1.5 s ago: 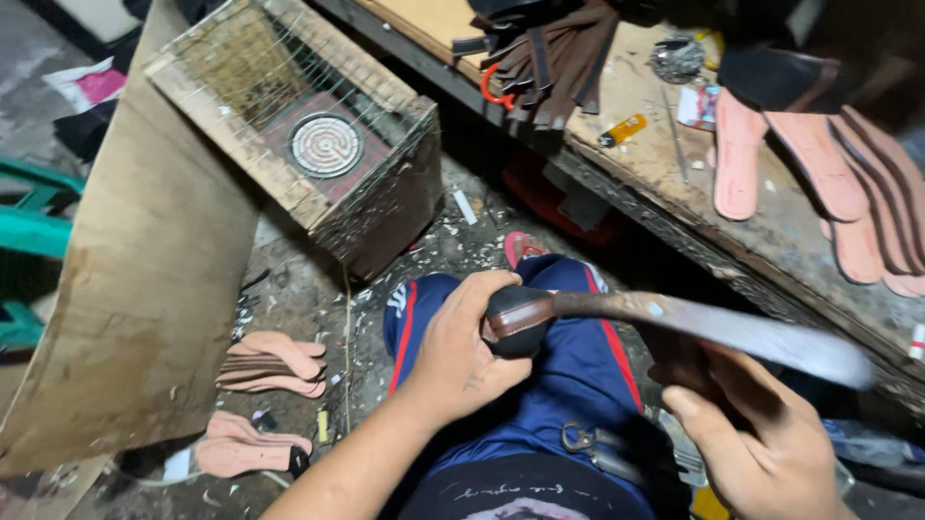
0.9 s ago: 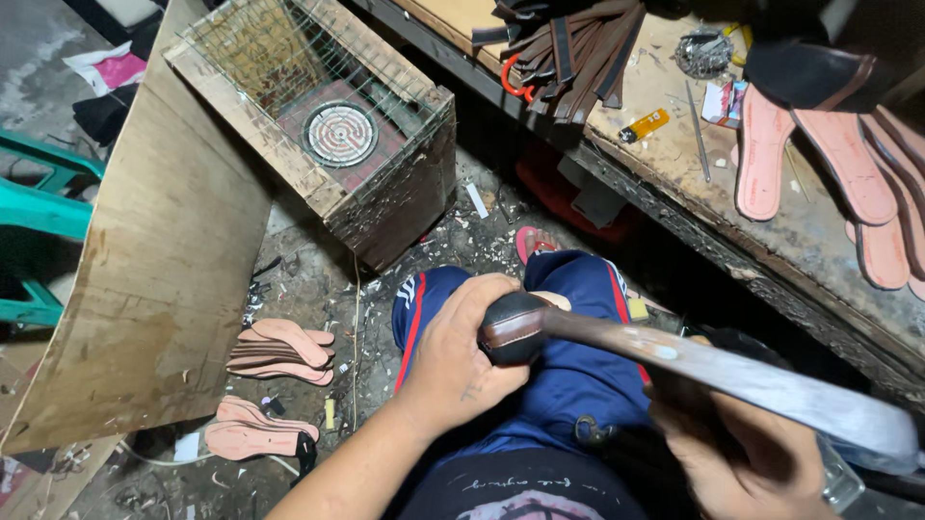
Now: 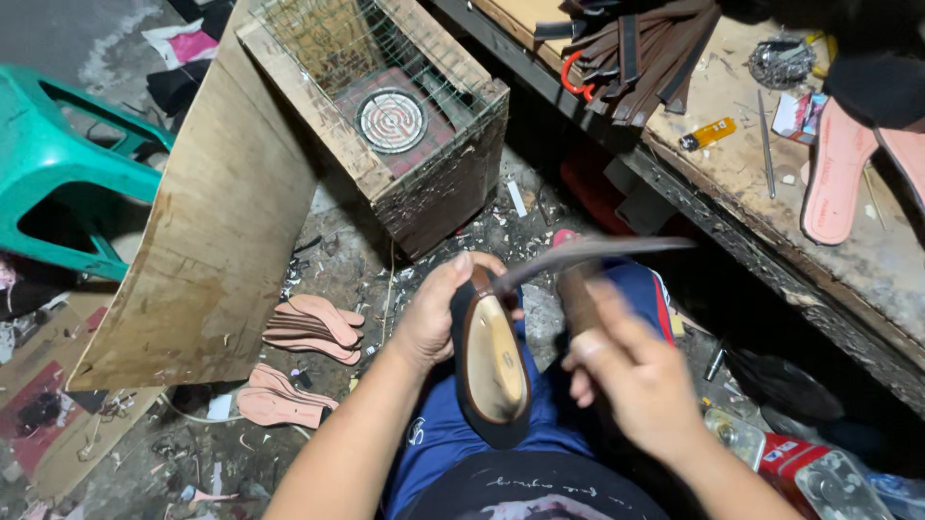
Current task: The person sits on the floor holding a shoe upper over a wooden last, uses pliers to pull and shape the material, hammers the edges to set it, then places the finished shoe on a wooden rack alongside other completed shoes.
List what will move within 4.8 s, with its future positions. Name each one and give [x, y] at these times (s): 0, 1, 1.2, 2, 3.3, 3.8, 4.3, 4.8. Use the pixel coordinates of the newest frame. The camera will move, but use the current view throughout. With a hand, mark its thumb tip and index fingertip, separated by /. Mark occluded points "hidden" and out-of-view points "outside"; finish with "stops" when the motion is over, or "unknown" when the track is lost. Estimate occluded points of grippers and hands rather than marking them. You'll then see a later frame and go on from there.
black shoe on wooden last: [491, 357] [579, 311] [568, 316] [561, 314] [551, 300] [554, 311] [556, 314] [555, 325]
cobbler's hammer: [582, 296] [573, 320] [792, 382] [699, 367] [643, 365] [687, 348] [678, 338] [656, 321]
left hand: [458, 257]/[498, 276] [482, 240]/[500, 255] [481, 245]/[496, 261] [549, 314]/[530, 294] [543, 298]/[522, 277] [540, 326]/[523, 292] [539, 329]/[523, 300] [543, 352]/[530, 307]
right hand: [598, 348]/[600, 292] [565, 359]/[588, 347] [676, 394]/[689, 341] [694, 396]/[709, 362] [638, 390]/[642, 366] [678, 375]/[693, 343] [675, 366]/[693, 331] [660, 357]/[671, 319]

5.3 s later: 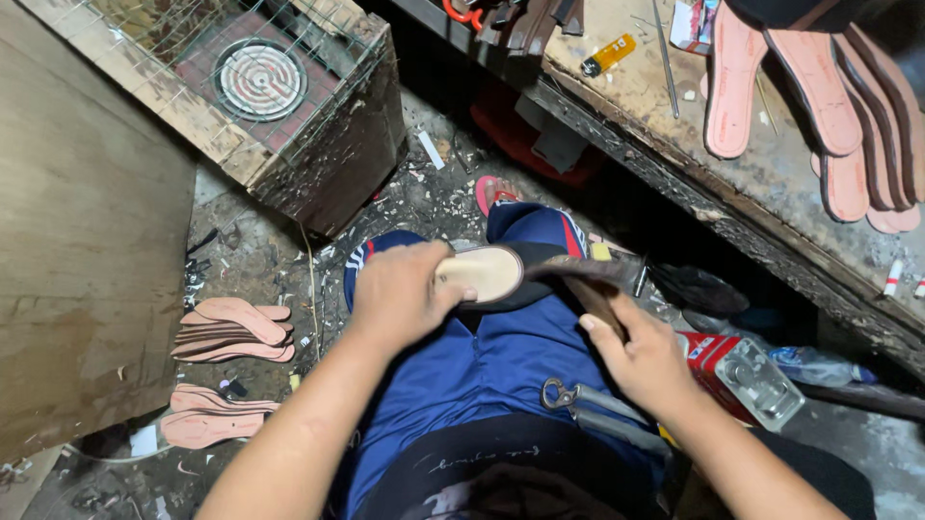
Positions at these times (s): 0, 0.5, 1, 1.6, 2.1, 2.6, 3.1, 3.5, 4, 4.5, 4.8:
black shoe on wooden last: [481, 276] [470, 258] [483, 269] [496, 303] [488, 296] [491, 291] [490, 281] [474, 260] [475, 258] [493, 272] [432, 226]
cobbler's hammer: [593, 293] [552, 316] [664, 274] [654, 292] [595, 276] [676, 276] [641, 315] [644, 290] [643, 261] [766, 213] [792, 179]
left hand: [472, 295]/[442, 271] [461, 260]/[434, 232] [468, 282]/[433, 258] [476, 366]/[471, 269] [464, 346]/[476, 264] [466, 345]/[477, 266] [461, 337]/[473, 256] [456, 228]/[437, 220] [455, 231]/[437, 224] [483, 317]/[502, 244] [438, 266]/[426, 188]
right hand: [588, 323]/[597, 290] [550, 329]/[543, 285] [637, 302]/[648, 260] [639, 334]/[649, 287] [587, 324]/[588, 273] [654, 308]/[674, 259] [627, 327]/[619, 288] [615, 331]/[638, 281] [625, 304]/[644, 255] [725, 253]/[759, 207] [770, 213]/[797, 181]

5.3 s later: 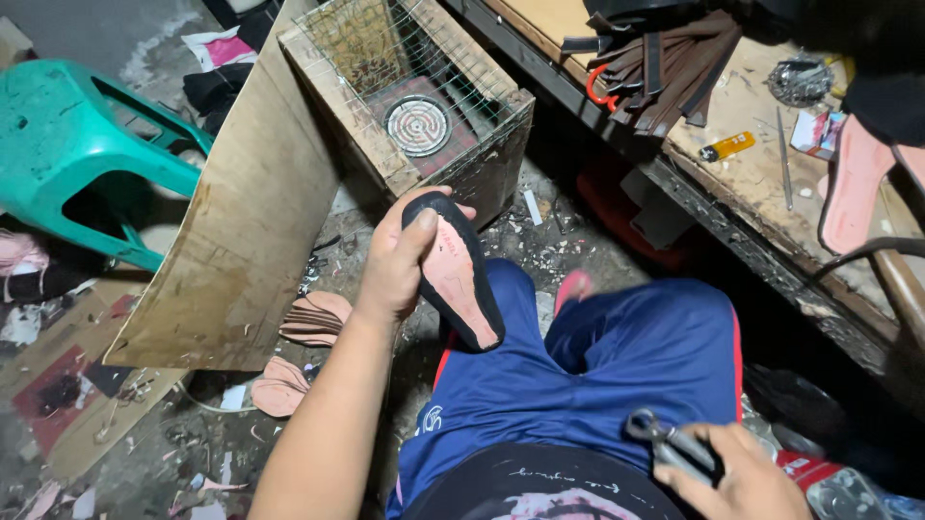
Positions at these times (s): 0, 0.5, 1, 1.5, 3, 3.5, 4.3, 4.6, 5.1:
black shoe on wooden last: [454, 272] [504, 239] [518, 208] [497, 210] [481, 328] [486, 319] [488, 248] stops
grey-handled pincers: [675, 445] [529, 329] [557, 326] [530, 315] [781, 195] stops
black and brown leather strap: hidden hidden hidden hidden hidden [649, 67] [524, 253] [574, 282] [490, 318]
left hand: [425, 214]/[446, 190] [477, 241]/[513, 232] [524, 277]/[535, 248] [479, 231]/[496, 218] [457, 278]/[460, 266] [474, 283]/[465, 268] [534, 279]/[548, 284] [520, 333]/[520, 351] [428, 330]/[428, 339]
right hand: [663, 472]/[683, 432] [522, 356]/[493, 338] [544, 344]/[514, 361] [509, 342]/[501, 351] [529, 351]/[517, 314] [640, 84]/[658, 90] [540, 321]/[539, 296] [573, 277]/[565, 270] [559, 330]/[550, 326]

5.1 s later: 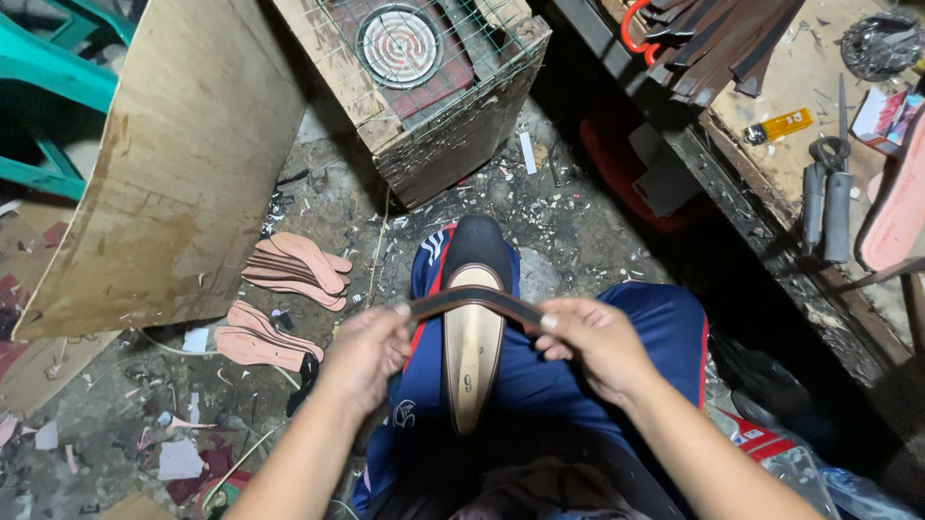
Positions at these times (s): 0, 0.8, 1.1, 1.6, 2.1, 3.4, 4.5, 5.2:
black shoe on wooden last: [473, 325] [505, 344] [501, 389] [559, 420] [626, 357] [600, 334] [613, 351] [620, 345]
black and brown leather strap: [474, 298] [488, 336] [488, 350] [520, 351] hidden [560, 285] [555, 295] [544, 303]
left hand: [404, 306]/[404, 315] [437, 326]/[442, 321] [453, 341]/[480, 321] [483, 335]/[491, 273] [555, 343]/[559, 255] [554, 338]/[551, 293] [544, 329]/[537, 305] [545, 306]/[544, 284]
right hand: [549, 317]/[539, 310] [541, 348]/[518, 344] [533, 359]/[518, 351] [563, 362]/[552, 326] [605, 308]/[601, 289] [586, 308]/[567, 290] [571, 332]/[563, 302] [552, 319]/[557, 295]

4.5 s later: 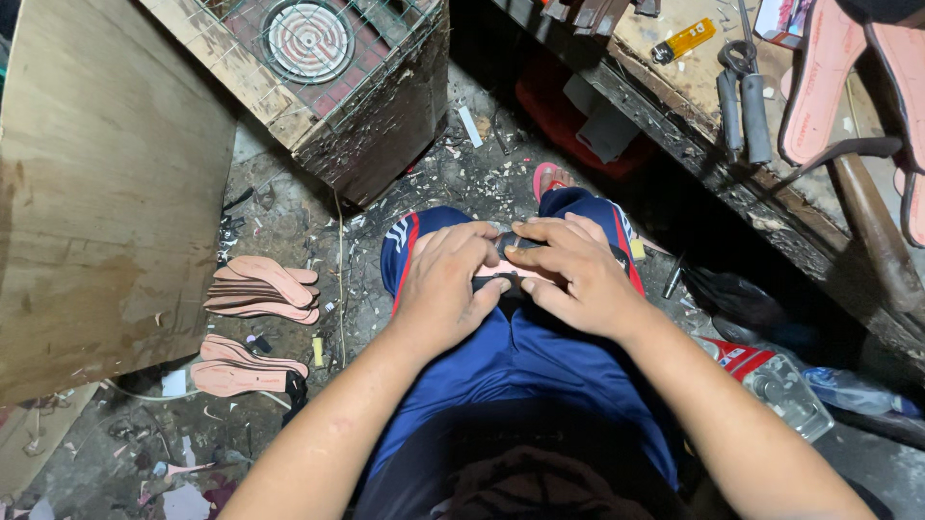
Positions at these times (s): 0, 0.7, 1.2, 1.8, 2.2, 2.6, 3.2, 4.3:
black shoe on wooden last: [506, 270] [515, 267] [532, 265] [521, 253] [526, 253] [521, 250] [533, 253] [496, 281]
cobbler's hammer: [870, 212] [870, 212] [853, 189] [638, 309] [565, 293] [569, 290] [696, 271] [869, 222]
black and brown leather strap: [506, 253] [498, 264] [508, 264] [506, 250] [505, 241] [506, 239] hidden [502, 294]
left hand: [502, 289]/[489, 266] [499, 266]/[493, 245] [497, 273]/[492, 242] [505, 292]/[492, 232] [506, 293]/[481, 225] [505, 292]/[480, 225] [524, 301]/[509, 220] [484, 305]/[516, 277]
right hand: [529, 286]/[516, 258] [510, 278]/[509, 253] [830, 229]/[883, 207] [592, 329]/[599, 291] [571, 320]/[579, 265] [575, 333]/[582, 284] [677, 298]/[670, 279] [826, 258]/[890, 230]

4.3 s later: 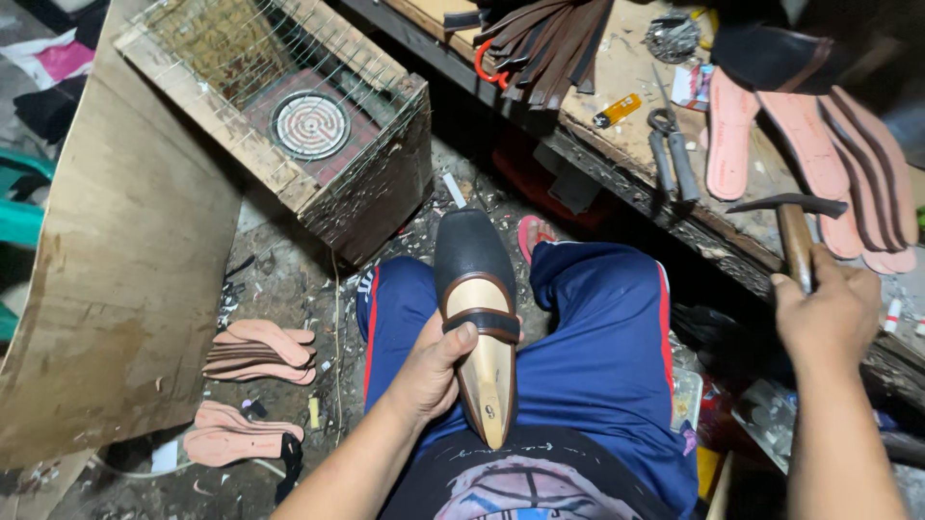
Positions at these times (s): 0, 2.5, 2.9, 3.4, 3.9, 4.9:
bare wooden shoe last: hidden hidden [493, 294] [513, 292] [515, 294] [513, 303]
pink and brown insole: [730, 134] [730, 134] [730, 134] [730, 134] [748, 103] [582, 165]
left hand: [467, 330]/[497, 309] [441, 283]/[434, 266] [509, 305]/[526, 290] [470, 316]/[484, 255] [478, 322]/[485, 258] [533, 323]/[533, 281]
right hand: [776, 281]/[822, 252] outside [539, 371]/[552, 323] [704, 210]/[734, 184] [738, 161]/[751, 143] [652, 245]/[656, 227]

